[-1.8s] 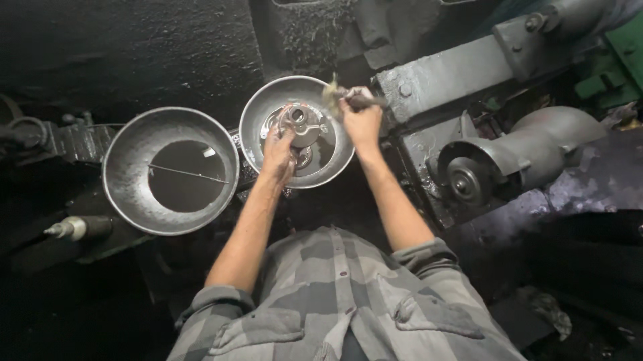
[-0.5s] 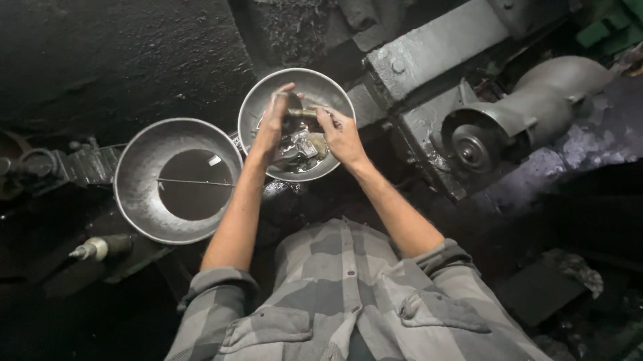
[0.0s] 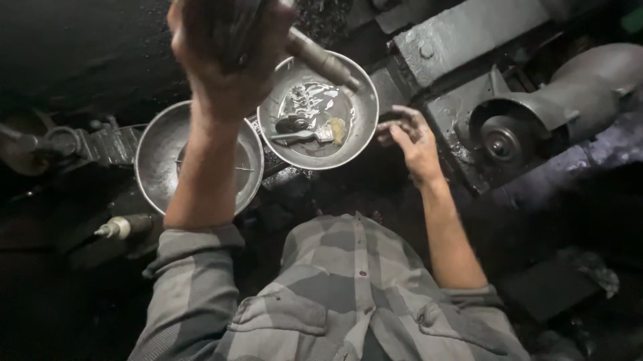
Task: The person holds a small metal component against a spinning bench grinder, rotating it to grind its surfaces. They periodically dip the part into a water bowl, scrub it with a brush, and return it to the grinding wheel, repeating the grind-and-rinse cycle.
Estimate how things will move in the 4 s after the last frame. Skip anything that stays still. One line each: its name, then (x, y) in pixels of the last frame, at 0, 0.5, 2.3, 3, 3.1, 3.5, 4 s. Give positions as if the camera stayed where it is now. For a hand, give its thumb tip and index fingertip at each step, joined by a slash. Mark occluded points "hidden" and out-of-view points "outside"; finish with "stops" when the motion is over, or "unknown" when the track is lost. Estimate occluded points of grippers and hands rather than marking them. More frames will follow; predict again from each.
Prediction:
metal crankshaft half with round disc: (256, 25) (302, 102) (160, 94) (396, 169) (420, 181) (456, 201) (468, 183)
left hand: (278, 19)/(251, 6) (312, 94)/(311, 75) (174, 89)/(184, 89) (406, 163)/(402, 154) (436, 178)/(430, 170) (492, 216)/(465, 185) (461, 192)/(461, 189)
right hand: (393, 126)/(393, 107) (396, 177)/(391, 170) (371, 199)/(368, 195) (444, 203)/(436, 187) (445, 210)/(437, 195) (450, 214)/(444, 194) (465, 194)/(457, 187)

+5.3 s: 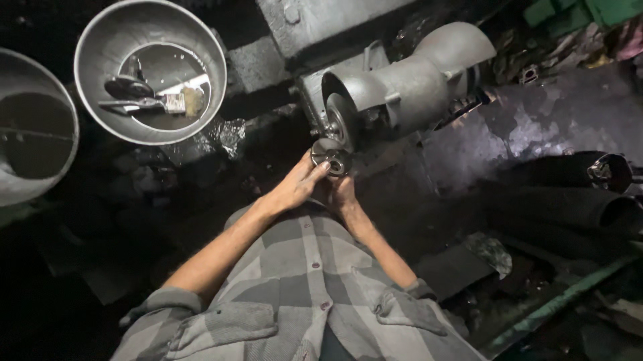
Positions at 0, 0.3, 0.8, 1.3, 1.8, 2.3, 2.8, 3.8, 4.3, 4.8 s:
metal crankshaft half with round disc: (332, 157) (333, 172) (346, 164) (342, 160) (337, 156) (332, 161) (327, 165) (345, 171) (364, 204) (338, 166)
left hand: (329, 167)/(335, 148) (321, 191)/(331, 163) (339, 164)/(344, 152) (333, 164)/(340, 147) (331, 164)/(334, 143) (324, 170)/(332, 150) (317, 174)/(325, 157) (336, 168)/(343, 160) (340, 198)/(365, 191) (323, 164)/(337, 161)
right hand: (329, 167)/(322, 164) (326, 180)/(323, 182) (339, 166)/(327, 161) (338, 166)/(327, 163) (330, 163)/(325, 155) (327, 168)/(320, 162) (322, 174)/(318, 165) (335, 174)/(333, 169) (351, 215)/(350, 195) (324, 177)/(319, 167)

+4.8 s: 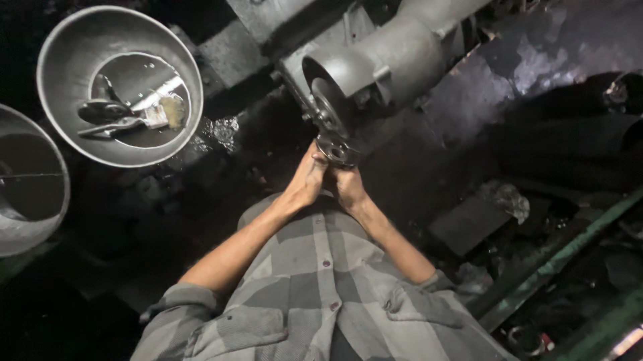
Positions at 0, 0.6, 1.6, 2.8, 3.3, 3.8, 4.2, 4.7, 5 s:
metal crankshaft half with round disc: (338, 150) (346, 147) (356, 154) (342, 148) (359, 164) (343, 143) (348, 148) (356, 175) (346, 147)
left hand: (322, 155)/(336, 145) (332, 149)/(343, 142) (332, 159)/(351, 157) (331, 156)/(340, 143) (339, 175)/(357, 157) (325, 140)/(343, 148) (332, 151)/(350, 148) (327, 188)/(358, 158) (327, 146)/(348, 154)
right hand: (325, 164)/(318, 154) (333, 165)/(327, 152) (350, 163)/(345, 164) (328, 154)/(325, 151) (341, 178)/(341, 164) (336, 149)/(324, 141) (337, 158)/(330, 149) (329, 191)/(335, 172) (339, 158)/(329, 147)

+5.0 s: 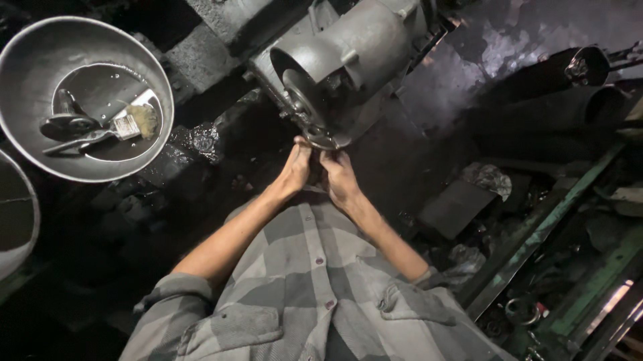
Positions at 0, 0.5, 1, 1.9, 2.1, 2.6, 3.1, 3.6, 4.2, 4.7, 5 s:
metal crankshaft half with round disc: (327, 139) (314, 126) (322, 137) (329, 136) (329, 134) (322, 131) (331, 132) (323, 130) (334, 137) (315, 132) (301, 135)
left hand: (306, 140)/(329, 146) (300, 127)/(319, 129) (316, 139)/(335, 145) (313, 139)/(334, 150) (317, 136)/(333, 145) (303, 138)/(317, 145) (314, 133)/(328, 149) (303, 135)/(319, 146) (319, 142)/(331, 144) (298, 143)/(312, 136) (286, 152)/(294, 128)
right hand: (320, 152)/(310, 142) (316, 135)/(301, 129) (328, 150)/(314, 141) (338, 142)/(323, 147) (340, 144)/(314, 141) (333, 144)/(313, 146) (337, 140)/(314, 137) (332, 140)/(310, 137) (338, 139)/(317, 141) (313, 140)/(301, 135) (305, 133)/(294, 129)

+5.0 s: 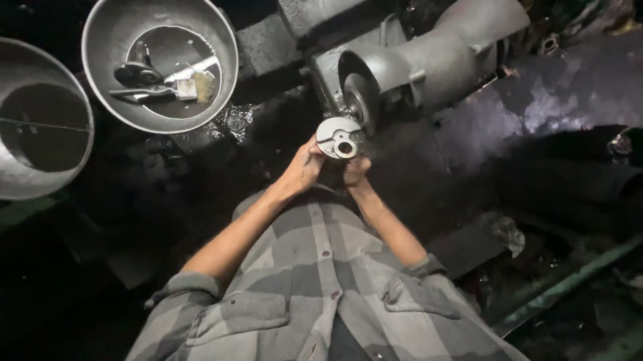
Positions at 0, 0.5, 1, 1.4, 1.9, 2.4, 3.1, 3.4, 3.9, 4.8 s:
metal crankshaft half with round disc: (341, 138) (350, 172) (376, 157) (374, 145) (384, 158) (369, 156) (365, 148) (364, 161) (372, 155) (361, 141)
left hand: (326, 150)/(337, 130) (343, 191)/(346, 151) (358, 153)/(363, 152) (357, 144)/(361, 140) (361, 160)/(367, 153) (349, 154)/(360, 155) (347, 148)/(358, 138) (343, 164)/(356, 152) (363, 155)/(364, 152) (349, 137)/(356, 149)
right hand: (342, 138)/(333, 132) (363, 182)/(350, 166) (389, 165)/(378, 150) (384, 152)/(376, 138) (387, 174)/(384, 153) (358, 165)/(360, 150) (349, 158)/(350, 144) (349, 166)/(345, 157) (361, 161)/(354, 150) (349, 155)/(344, 138)

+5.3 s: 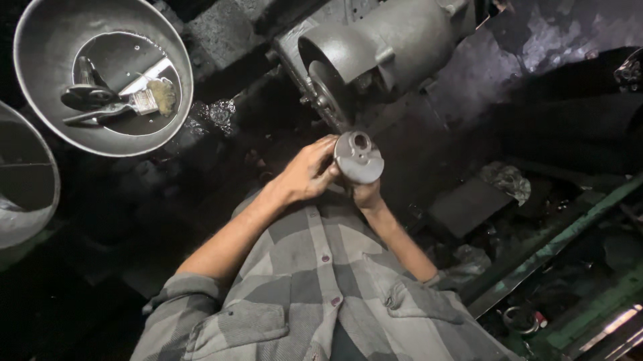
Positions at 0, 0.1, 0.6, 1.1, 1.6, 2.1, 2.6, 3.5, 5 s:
metal crankshaft half with round disc: (359, 157) (358, 149) (348, 132) (350, 136) (356, 159) (352, 134) (339, 122) (361, 157) (357, 149)
left hand: (341, 167)/(348, 142) (346, 154)/(347, 137) (331, 131)/(337, 137) (334, 140)/(336, 139) (338, 171)/(341, 142) (340, 137)/(338, 131) (324, 117)/(329, 135) (337, 162)/(347, 144) (343, 160)/(354, 143)
right hand: (341, 167)/(342, 154) (342, 159)/(339, 155) (337, 143)/(328, 135) (337, 156)/(333, 146) (336, 171)/(335, 162) (338, 150)/(335, 133) (326, 138)/(314, 124) (362, 173)/(358, 157) (355, 169)/(345, 151)

